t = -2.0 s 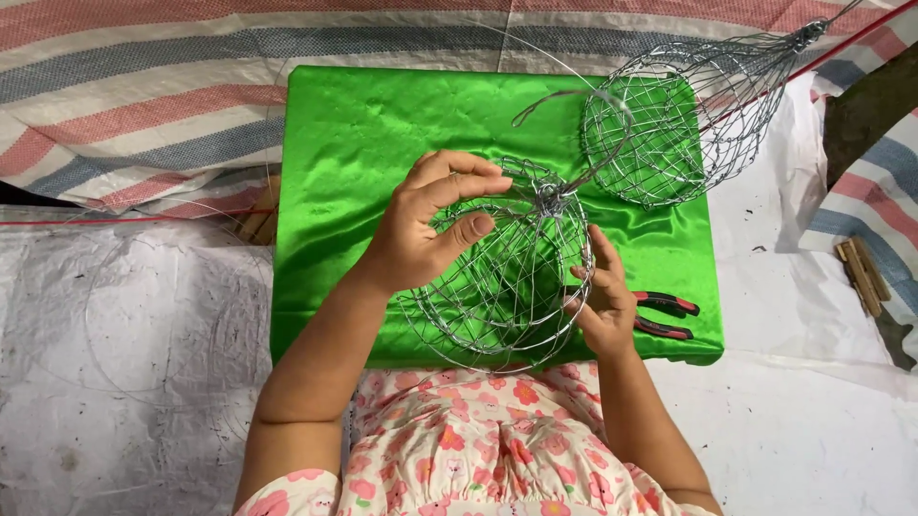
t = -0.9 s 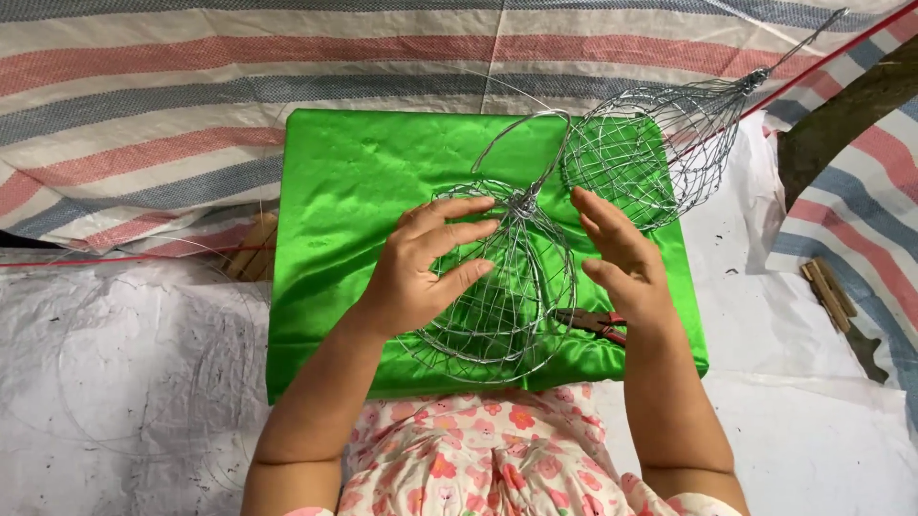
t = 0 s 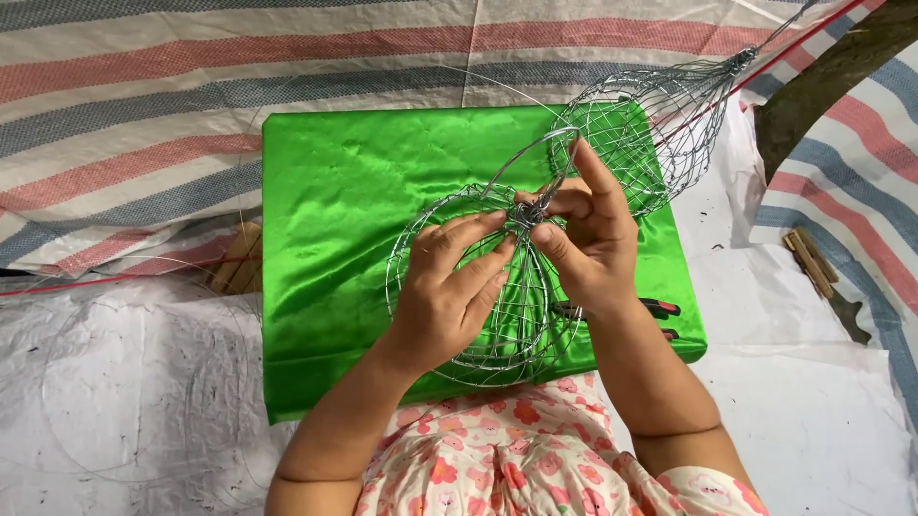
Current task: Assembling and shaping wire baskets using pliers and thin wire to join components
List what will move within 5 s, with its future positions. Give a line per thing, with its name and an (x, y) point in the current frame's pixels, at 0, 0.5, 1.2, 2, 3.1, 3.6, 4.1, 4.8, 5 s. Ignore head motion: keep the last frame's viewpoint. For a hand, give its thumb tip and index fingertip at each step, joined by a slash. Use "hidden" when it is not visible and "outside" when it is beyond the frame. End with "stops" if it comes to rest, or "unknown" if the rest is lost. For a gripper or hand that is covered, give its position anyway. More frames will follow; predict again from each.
silver wire basket with hook: (492, 281) (494, 281) (495, 283) (504, 285) (503, 298) (505, 304) (499, 303) (507, 293) (506, 296)
left hand: (504, 267)/(520, 245) (515, 288)/(499, 231) (512, 299)/(487, 218) (510, 299)/(491, 224) (514, 298)/(492, 229) (510, 300)/(486, 231) (523, 310)/(492, 217) (517, 289)/(503, 224) (518, 294)/(503, 224)
right hand: (530, 226)/(582, 140) (531, 240)/(601, 127) (533, 256)/(501, 204) (537, 264)/(505, 206) (495, 250)/(493, 213) (487, 265)/(491, 207) (527, 252)/(515, 218) (527, 254)/(533, 246) (522, 258)/(527, 237)

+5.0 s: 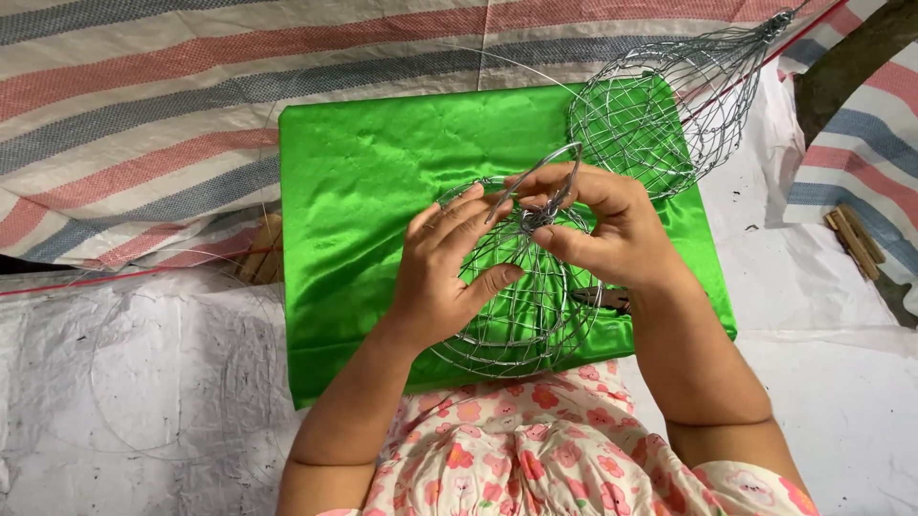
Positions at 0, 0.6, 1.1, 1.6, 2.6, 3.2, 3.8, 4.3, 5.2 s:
silver wire basket with hook: (514, 275) (511, 267) (510, 265) (511, 268) (506, 277) (506, 272) (503, 270) (462, 245) (464, 238)
red and black pliers: (622, 301) (622, 301) (622, 301) (622, 301) (622, 301) (622, 301) (653, 307) (653, 337) (471, 328)
left hand: (525, 273)/(509, 203) (525, 260)/(506, 223) (527, 248)/(499, 215) (532, 257)/(505, 221) (537, 264)/(542, 233) (531, 246)/(553, 216) (526, 230)/(548, 206) (501, 203)/(504, 166) (502, 192)/(493, 169)
right hand: (528, 236)/(534, 214) (519, 225)/(525, 204) (534, 218)/(531, 170) (514, 225)/(536, 205) (526, 224)/(549, 210) (662, 244)/(671, 204) (652, 318)/(666, 312) (677, 336)/(635, 321) (487, 334)/(454, 290)

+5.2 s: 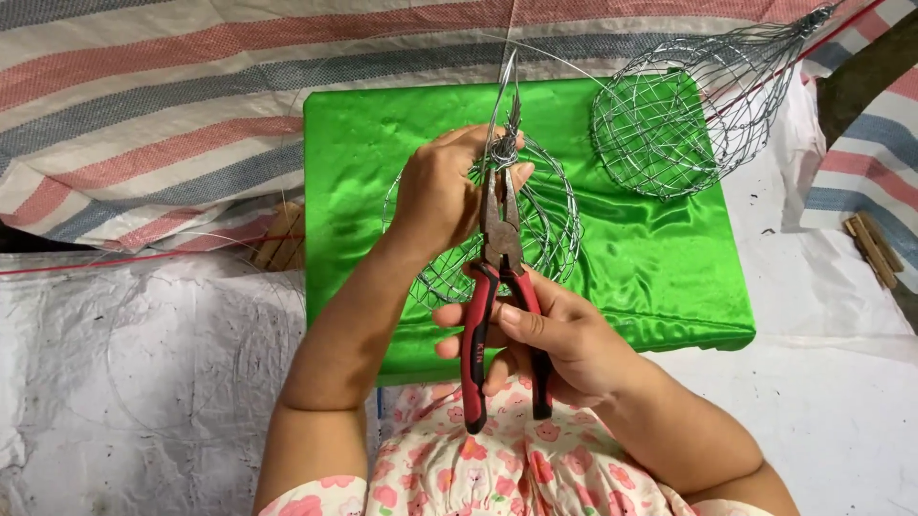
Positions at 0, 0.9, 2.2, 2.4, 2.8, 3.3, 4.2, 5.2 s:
silver wire basket with hook: (485, 218) (481, 222) (480, 233) (473, 238) (470, 239) (482, 242) (487, 233) (479, 244)
red and black pliers: (502, 280) (509, 276) (643, 285) stops
left hand: (525, 172)/(517, 149) (524, 175)/(513, 154) (525, 181)/(517, 159) (502, 179)/(503, 156) (518, 191)/(495, 153) (515, 193)/(491, 153) (513, 195)/(483, 182) (498, 196)/(487, 168)
right hand: (506, 312)/(473, 270) (511, 301)/(482, 267) (476, 224)/(528, 152) (463, 173)/(514, 148) (501, 182)/(511, 153) (530, 172)/(513, 170) (513, 139)/(526, 160) (564, 164)/(523, 181)

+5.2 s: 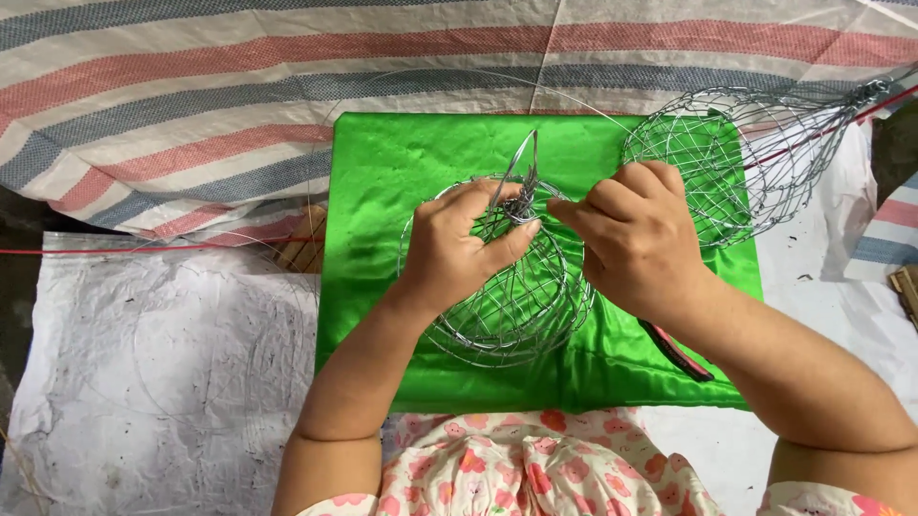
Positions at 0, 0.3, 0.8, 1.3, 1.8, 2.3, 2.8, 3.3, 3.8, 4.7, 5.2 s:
silver wire basket with hook: (502, 268) (501, 280) (507, 269) (499, 259) (505, 243) (511, 234) (501, 273) (502, 281) (514, 286) (509, 279) (502, 273)
left hand: (526, 223)/(517, 195) (532, 228)/(525, 200) (538, 226)/(531, 195) (533, 203)/(529, 179) (543, 199)/(533, 171) (540, 199)/(533, 172) (540, 218)/(537, 182) (548, 217)/(541, 190) (526, 207)/(556, 197) (501, 202)/(523, 201) (509, 166)/(509, 175)
right hand: (594, 198)/(551, 210) (580, 204)/(564, 210) (566, 209)/(579, 218) (575, 205)/(571, 192) (602, 180)/(568, 199) (613, 180)/(576, 207) (598, 243)/(561, 242) (534, 264)/(548, 233) (495, 288)/(518, 248) (552, 232)/(567, 180) (537, 206)/(533, 201)

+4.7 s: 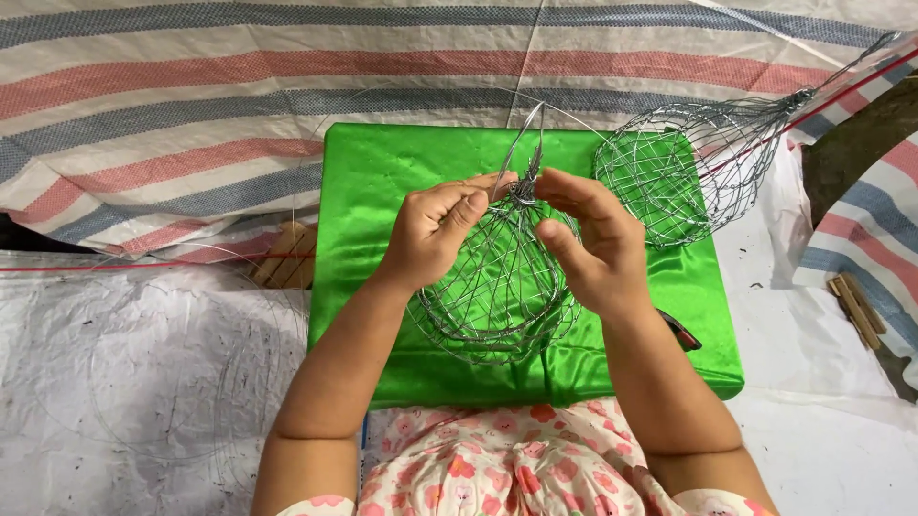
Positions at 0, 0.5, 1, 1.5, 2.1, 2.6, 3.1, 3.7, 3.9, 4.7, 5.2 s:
left hand: (486, 194)/(506, 195) (492, 163)/(492, 171) (511, 174)/(508, 168) (513, 185)/(506, 165) (522, 273)/(513, 169) (528, 243)/(495, 175) (540, 252)/(513, 181) (514, 253)/(530, 173) (517, 245)/(516, 162) (524, 278)/(493, 164) (519, 279)/(506, 175)
right hand: (534, 223)/(547, 174) (520, 199)/(515, 195) (520, 214)/(519, 188) (511, 228)/(498, 184) (524, 207)/(530, 192) (514, 193)/(526, 147) (517, 223)/(530, 154) (531, 207)/(529, 185) (520, 203)/(520, 179) (503, 256)/(496, 216) (523, 243)/(512, 216)

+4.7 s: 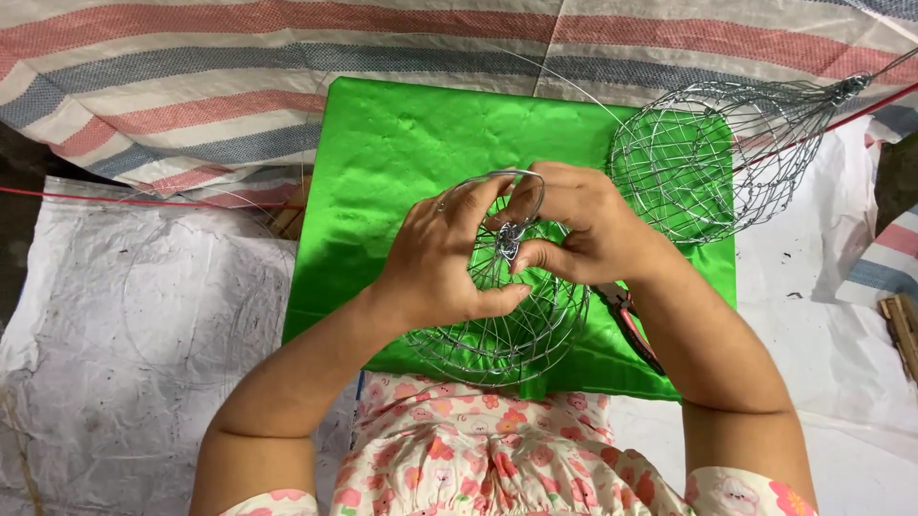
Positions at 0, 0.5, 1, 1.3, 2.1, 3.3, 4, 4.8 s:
silver wire basket with hook: (498, 287) (499, 294) (497, 302) (496, 303) (509, 311) (501, 295) (487, 286) (489, 289)
left hand: (524, 295)/(509, 171) (519, 295)/(521, 185) (528, 297)/(524, 190) (537, 309)/(532, 202) (564, 321)/(555, 235) (520, 273)/(527, 224) (513, 256)/(508, 226) (506, 248)/(509, 226)
right hand: (502, 275)/(502, 230) (529, 259)/(521, 229) (512, 258)/(513, 223) (529, 271)/(519, 235) (544, 283)/(550, 239) (536, 251)/(542, 222) (520, 242)/(525, 216) (516, 242)/(521, 214)

